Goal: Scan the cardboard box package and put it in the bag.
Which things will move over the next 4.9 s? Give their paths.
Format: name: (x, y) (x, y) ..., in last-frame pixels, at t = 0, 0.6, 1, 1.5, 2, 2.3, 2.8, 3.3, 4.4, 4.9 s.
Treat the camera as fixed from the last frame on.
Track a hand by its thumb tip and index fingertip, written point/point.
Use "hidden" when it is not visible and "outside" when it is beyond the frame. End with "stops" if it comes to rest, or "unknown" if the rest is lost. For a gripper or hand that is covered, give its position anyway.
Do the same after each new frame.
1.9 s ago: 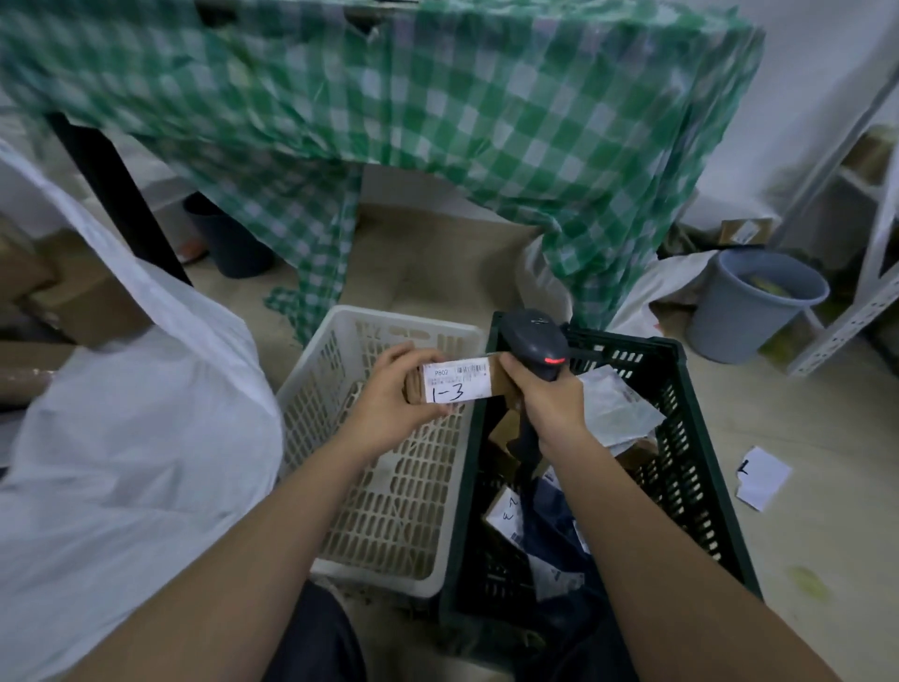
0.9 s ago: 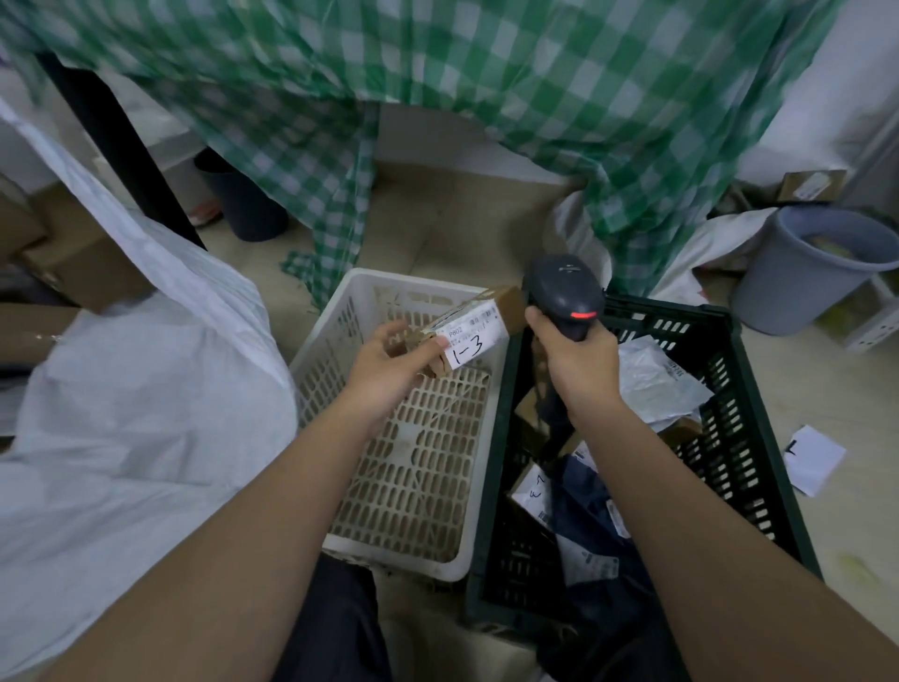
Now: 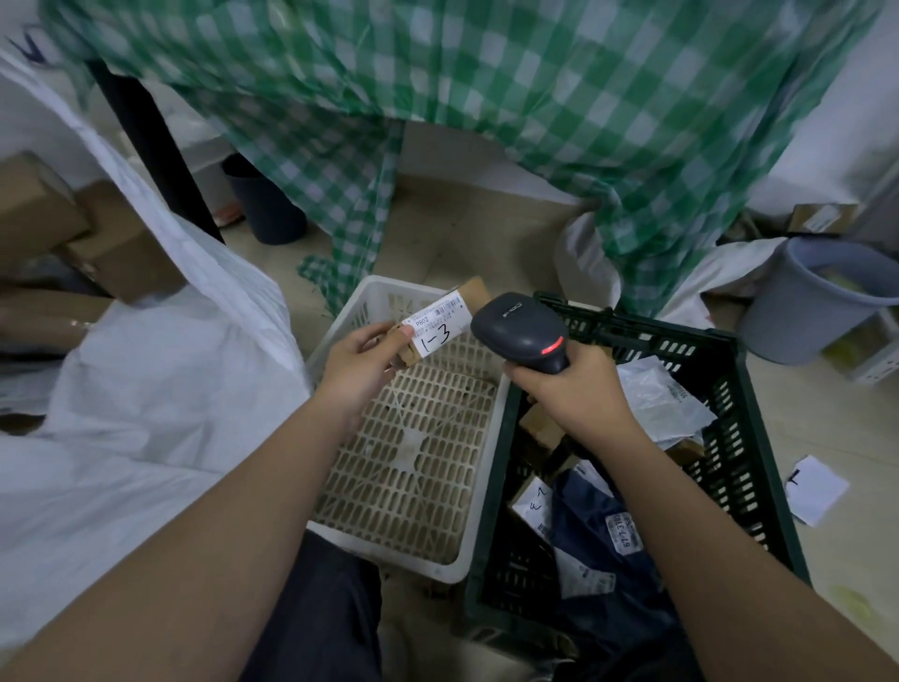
black barcode scanner: (523, 335) (236, 271) (231, 265) (216, 159) (252, 204) (492, 305) (653, 388) (645, 349) (693, 371) (703, 378)
small cardboard box marked 1-3: (441, 321) outside (102, 272) (160, 314) (173, 340) (182, 356) stops
cardboard box marked 1-2: (577, 364) (577, 364) (577, 364) (577, 364) (577, 364) (577, 364) (577, 364) (580, 369) (625, 380) (606, 379)
large white woven sack: (140, 401) outside (2, 382) outside outside (140, 428) stops
left hand: (409, 329)/(401, 325) outside (47, 276)/(11, 263) (99, 322)/(74, 281) (124, 285)/(134, 272) (386, 299)/(383, 288) (578, 392)/(564, 373) (573, 375)/(546, 342) (607, 373)/(616, 345) (620, 394)/(624, 346)
right hand: (506, 365)/(528, 379) (218, 311)/(244, 315) (212, 301)/(239, 286) (212, 203)/(222, 188) (256, 248)/(279, 243) (500, 356)/(516, 360) (646, 415)/(664, 428) (635, 369)/(641, 377) (668, 380)/(677, 386) (679, 388)/(688, 392)

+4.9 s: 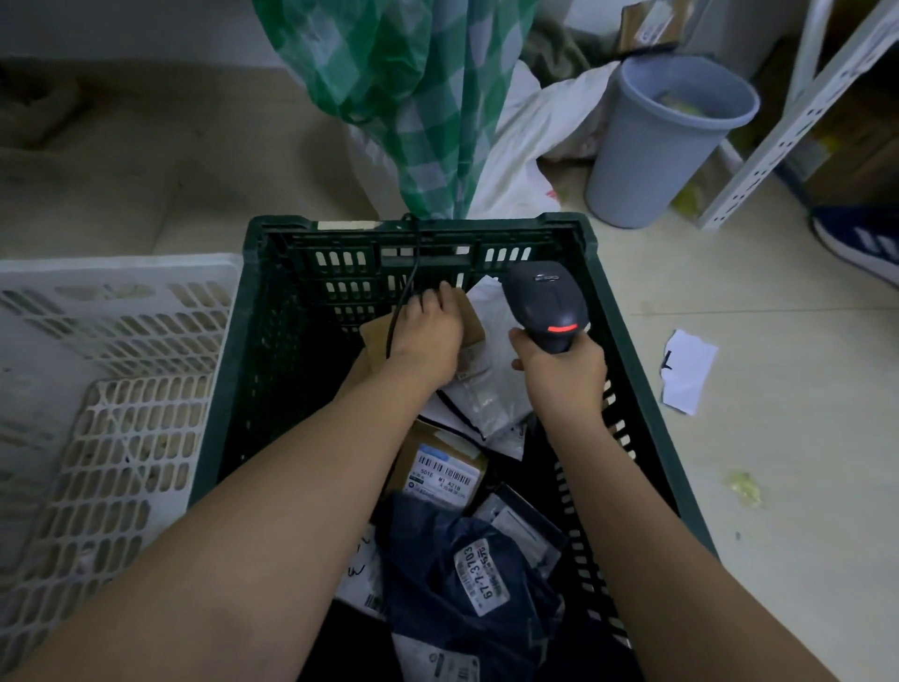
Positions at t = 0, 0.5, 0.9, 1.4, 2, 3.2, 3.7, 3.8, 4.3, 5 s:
black barcode scanner: (545, 305) (624, 284) hidden outside (187, 481) hidden hidden hidden hidden hidden
cardboard box marked 1-2: (424, 332) (450, 352) hidden outside outside outside hidden hidden hidden hidden
left hand: (447, 350)/(436, 273) (468, 333)/(381, 235) unknown
right hand: (515, 330)/(528, 334) (548, 297)/(574, 288) unknown

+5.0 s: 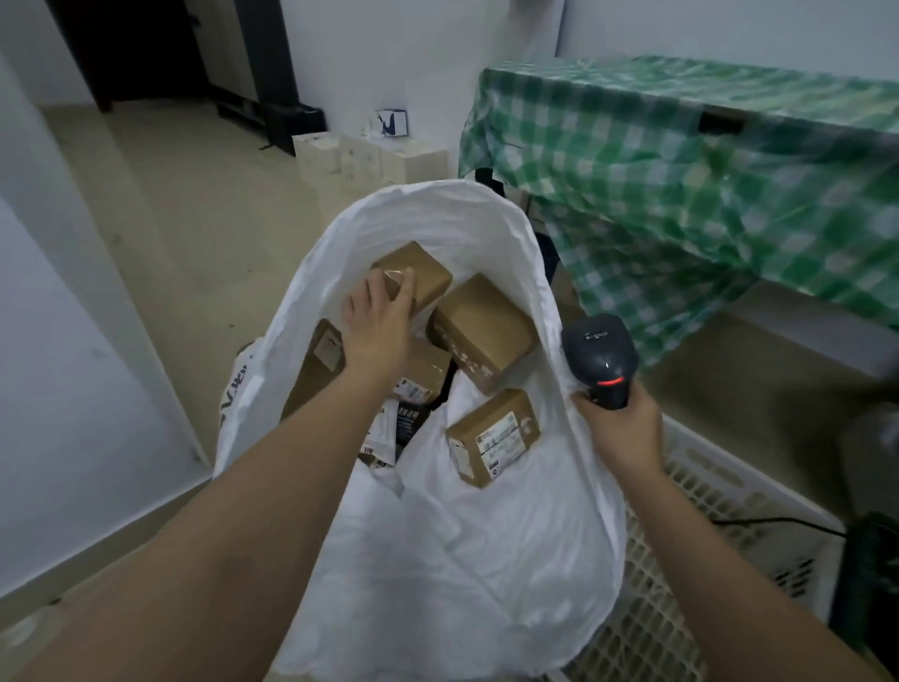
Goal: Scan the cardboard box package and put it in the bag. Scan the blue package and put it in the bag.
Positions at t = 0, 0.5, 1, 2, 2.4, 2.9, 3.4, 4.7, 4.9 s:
black barcode scanner: (600, 359) (618, 314) (608, 302) (662, 397) (671, 316) outside outside outside outside
cardboard box marked 1-2: (412, 278) (437, 307) (424, 407) (424, 407) (424, 407) hidden hidden hidden hidden
large white woven sack: (428, 450) (440, 439) (422, 440) (414, 445) (390, 434) (397, 410) (398, 416) (660, 601) (660, 601)
left hand: (400, 324)/(402, 262) (436, 356)/(449, 318) (543, 470)/(496, 485) (628, 494)/(614, 521) (570, 560)/(523, 544) (420, 155)/(399, 165) (595, 487)/(554, 393) outside outside
right hand: (575, 396)/(591, 393) (584, 350)/(603, 350) (577, 345)/(593, 338) (624, 466)/(643, 443) (619, 399)/(654, 369) (776, 105)/(813, 65) (824, 378)/(870, 370) outside outside

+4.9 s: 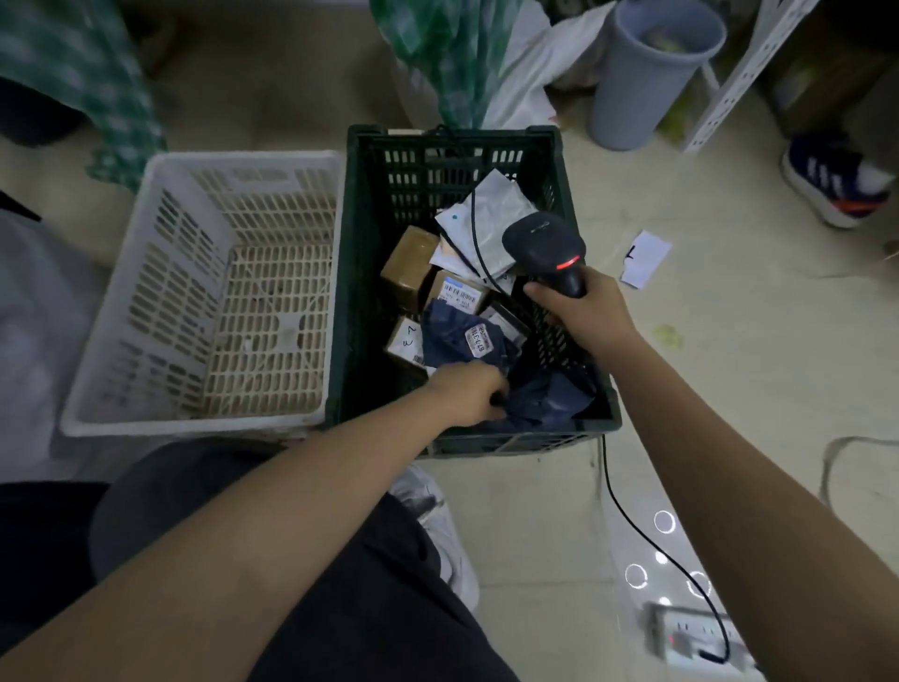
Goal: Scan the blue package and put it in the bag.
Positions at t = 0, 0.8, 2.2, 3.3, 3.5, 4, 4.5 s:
black barcode scanner: (548, 253) outside (524, 116) (395, 219) (383, 154) outside (424, 140)
blue plastic mailer package: (506, 377) (244, 115) (320, 288) (308, 257) (292, 218) (278, 234) (379, 283)
left hand: (507, 413)/(503, 397) outside/(144, 7) (379, 261)/(389, 246) (267, 297)/(275, 277) (236, 223)/(245, 215) (309, 105)/(292, 106) (299, 241)/(271, 212)
right hand: (526, 285)/(542, 288) (367, 48)/(389, 41) (486, 170)/(508, 170) (378, 243)/(397, 241) (365, 191)/(384, 183) (362, 41)/(399, 26) (426, 171)/(442, 168)

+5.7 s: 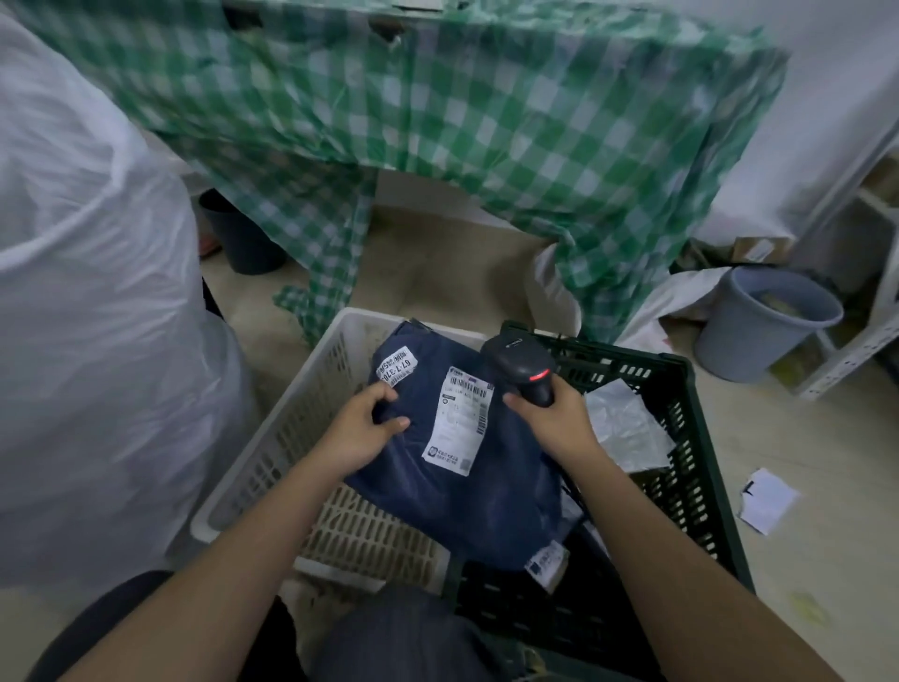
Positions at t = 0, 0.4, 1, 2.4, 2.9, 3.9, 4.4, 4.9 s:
black barcode scanner: (520, 366) (493, 348) (438, 275) (413, 419) (421, 415) (420, 340) (445, 257) (594, 10)
blue plastic mailer package: (461, 447) (433, 451) (400, 415) (378, 463) (382, 461) (381, 481) (337, 421) (267, 344)
left hand: (408, 422)/(398, 409) (374, 435)/(369, 420) (377, 322)/(369, 283) (328, 363)/(336, 366) (327, 363)/(335, 364) (329, 386)/(347, 381) (432, 376)/(384, 268) (195, 146)/(181, 120)
right hand: (507, 398)/(517, 382) (476, 391)/(491, 371) (440, 318)/(449, 291) (401, 451)/(422, 465) (410, 448)/(440, 464) (426, 386)/(425, 337) (417, 335)/(445, 267) (507, 130)/(572, 57)

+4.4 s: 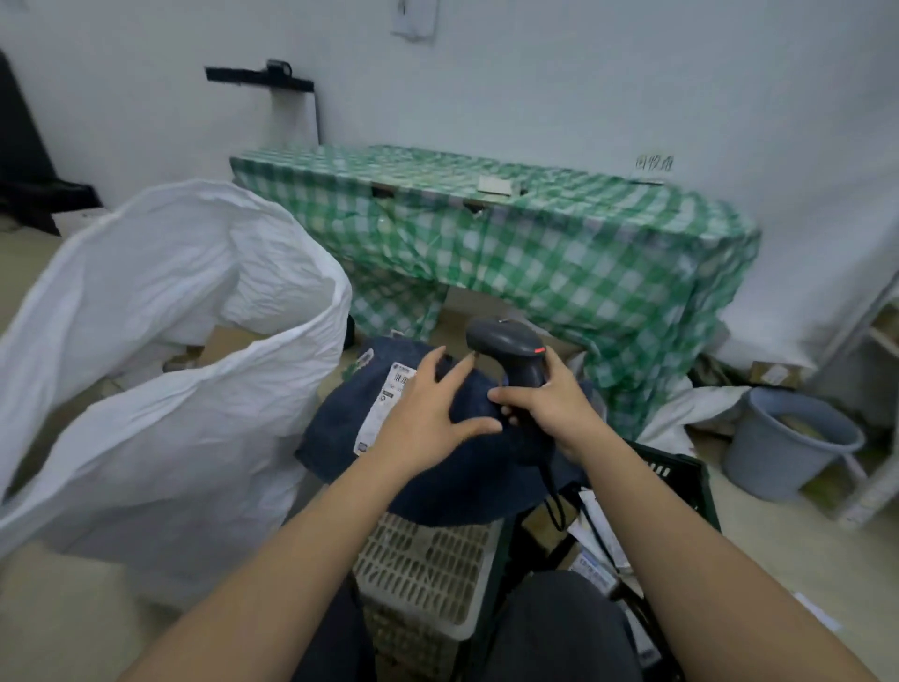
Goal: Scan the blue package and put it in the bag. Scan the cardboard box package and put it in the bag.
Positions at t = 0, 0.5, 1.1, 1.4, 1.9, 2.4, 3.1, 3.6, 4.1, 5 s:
black barcode scanner: (510, 352) (590, 255) (442, 196) (338, 207) (339, 252) (382, 237) (599, 421) (641, 524) (628, 553) (627, 417)
blue plastic mailer package: (435, 443) (437, 382) outside (74, 176) (237, 343) (248, 325) (226, 348) stops
small cardboard box marked 2-3: (546, 596) (546, 596) (546, 596) (546, 596) (546, 596) (546, 596) (546, 596) (546, 596) (560, 617) (550, 429)
large white woven sack: (169, 387) (169, 387) (169, 387) (229, 434) (215, 406) (205, 388) (216, 379) stops
left hand: (497, 421)/(471, 354) (418, 297)/(417, 288) outside outside (225, 321)/(216, 309) (228, 328)/(218, 300) (522, 380)/(520, 359) (572, 529)/(569, 509) (524, 619)/(560, 584) (544, 466)/(517, 413)
right hand: (489, 396)/(510, 357) (550, 297)/(581, 270) (409, 232)/(435, 211) (320, 242)/(338, 250) (326, 291)/(335, 280) (368, 273)/(375, 260) (598, 457)/(609, 462) (628, 551)/(639, 564) (611, 570)/(618, 580) (600, 427)/(608, 430)

